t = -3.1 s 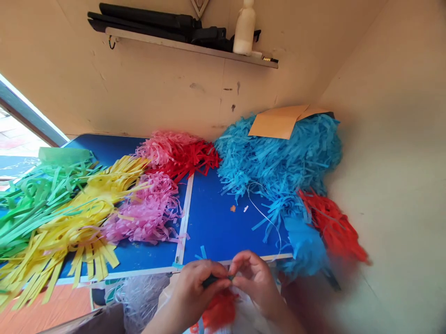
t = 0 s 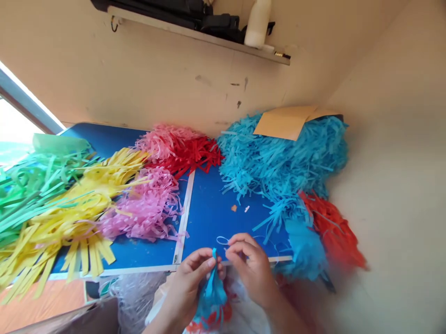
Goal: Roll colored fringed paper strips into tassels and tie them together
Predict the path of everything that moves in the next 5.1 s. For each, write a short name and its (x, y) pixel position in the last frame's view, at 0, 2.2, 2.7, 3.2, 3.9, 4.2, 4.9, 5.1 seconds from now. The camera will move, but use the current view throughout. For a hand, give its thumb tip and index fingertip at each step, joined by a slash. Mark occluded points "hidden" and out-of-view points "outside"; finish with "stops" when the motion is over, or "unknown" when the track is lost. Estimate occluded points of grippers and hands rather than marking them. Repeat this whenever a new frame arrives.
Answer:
white string: (227, 241) hidden hidden hidden hidden hidden (292, 213) (292, 213)
left hand: (217, 260)/(214, 255) (194, 166)/(195, 168) unknown
right hand: (229, 251)/(226, 256) (210, 164)/(207, 165) (202, 141)/(201, 142) (200, 157)/(196, 156) (198, 151)/(199, 151) (197, 150)/(199, 151) (198, 158)/(195, 151) (193, 164)/(190, 155)

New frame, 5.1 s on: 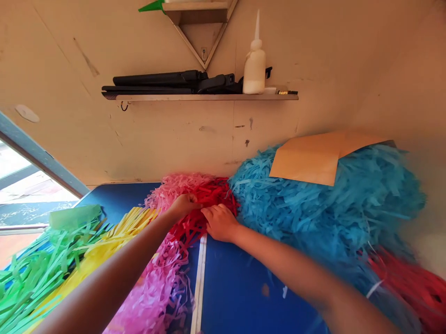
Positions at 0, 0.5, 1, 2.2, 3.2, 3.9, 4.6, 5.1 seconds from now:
red fringed paper strip: (201, 202) (184, 196) (161, 172) (247, 331) outside outside outside outside
left hand: (203, 205)/(194, 206) (180, 177)/(183, 176) (126, 148)/(131, 146) outside outside outside (244, 326)/outside (241, 321)/(231, 332)
right hand: (206, 223)/(202, 211) (193, 237)/(203, 224) (201, 235)/(204, 228) outside outside outside (283, 333)/outside (284, 331)/outside

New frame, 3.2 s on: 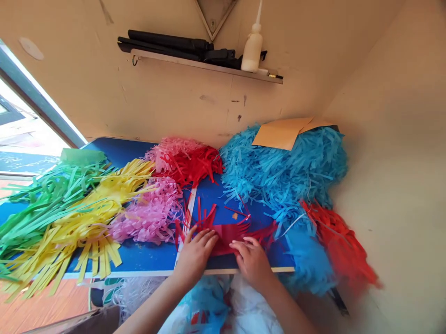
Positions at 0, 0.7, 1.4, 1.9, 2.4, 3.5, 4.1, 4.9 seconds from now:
red fringed paper strip: (225, 238) (225, 238) (225, 237) (224, 236) (228, 234) (223, 231) (227, 229) (223, 227)
left hand: (208, 244)/(220, 237) (215, 245)/(220, 248) (216, 228)/(208, 234) (215, 227)/(207, 233) (216, 239)/(222, 237) (214, 227)/(209, 234) (215, 228)/(220, 230) (219, 228)/(219, 231)
right hand: (238, 254)/(227, 246) (238, 250)/(236, 251) (240, 232)/(239, 238) (240, 231)/(239, 238) (242, 234)/(235, 231) (235, 229)/(240, 233) (237, 225)/(243, 221) (227, 229)/(230, 229)

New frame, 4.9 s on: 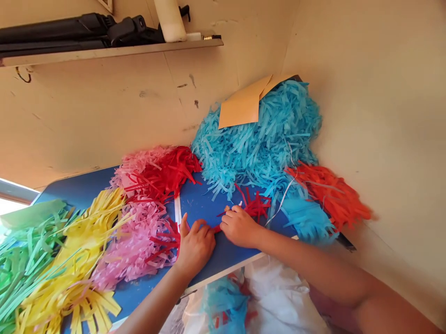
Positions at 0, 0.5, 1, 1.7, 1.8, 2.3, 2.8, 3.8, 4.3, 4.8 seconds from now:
red fringed paper strip: (217, 229) (219, 228) (220, 228) (218, 229) (218, 226) (215, 225) (220, 230) (219, 230) (221, 273) (233, 288)
left hand: (213, 233)/(215, 236) (204, 234)/(206, 238) (205, 232)/(204, 235) (215, 232)/(219, 233) (215, 232)/(219, 232) (213, 226)/(215, 230) (206, 235)/(208, 238) (217, 233)/(219, 234) (200, 279)/(215, 271) (219, 274)/(223, 269)
right hand: (223, 229)/(226, 227) (233, 219)/(236, 221) (234, 219)/(238, 219) (222, 223)/(227, 226) (222, 224)/(226, 227) (217, 227)/(220, 225) (233, 223)/(235, 225) (221, 228)/(225, 231) (212, 268)/(216, 281) (223, 265)/(227, 260)

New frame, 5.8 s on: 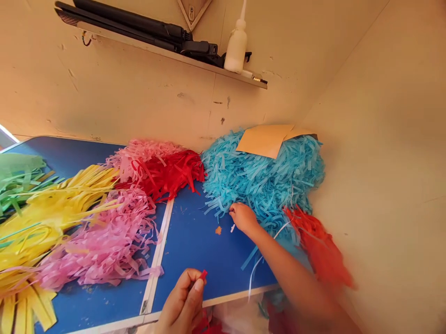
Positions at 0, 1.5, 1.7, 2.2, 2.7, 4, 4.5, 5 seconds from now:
red fringed paper strip: (203, 306) (235, 324) (235, 323) (237, 326) (235, 316) hidden hidden (207, 331)
left hand: (201, 280)/(204, 291) (231, 323)/(235, 330) (230, 325)/(239, 326) (236, 332)/(237, 333) (228, 317)/(237, 322) unknown
right hand: (234, 213)/(232, 214) (238, 326)/(239, 321) (240, 321)/(240, 318) (241, 322)/(239, 327) (242, 315)/(236, 319) (293, 189)/(292, 192) (295, 189)/(296, 193) (312, 203)/(311, 208)

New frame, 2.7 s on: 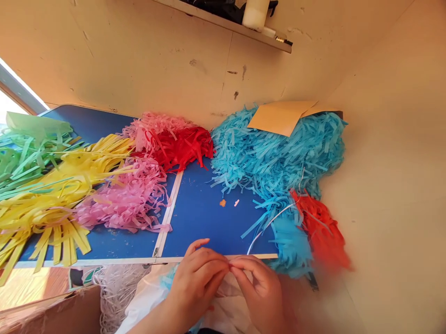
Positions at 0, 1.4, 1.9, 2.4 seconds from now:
red fringed paper strip: (229, 266) hidden hidden (204, 273)
white string: (266, 227) (265, 223) (263, 223) (267, 218)
right hand: (235, 267)/(230, 269) (303, 172)/(301, 175) (305, 172)/(305, 176) (320, 185)/(318, 190)

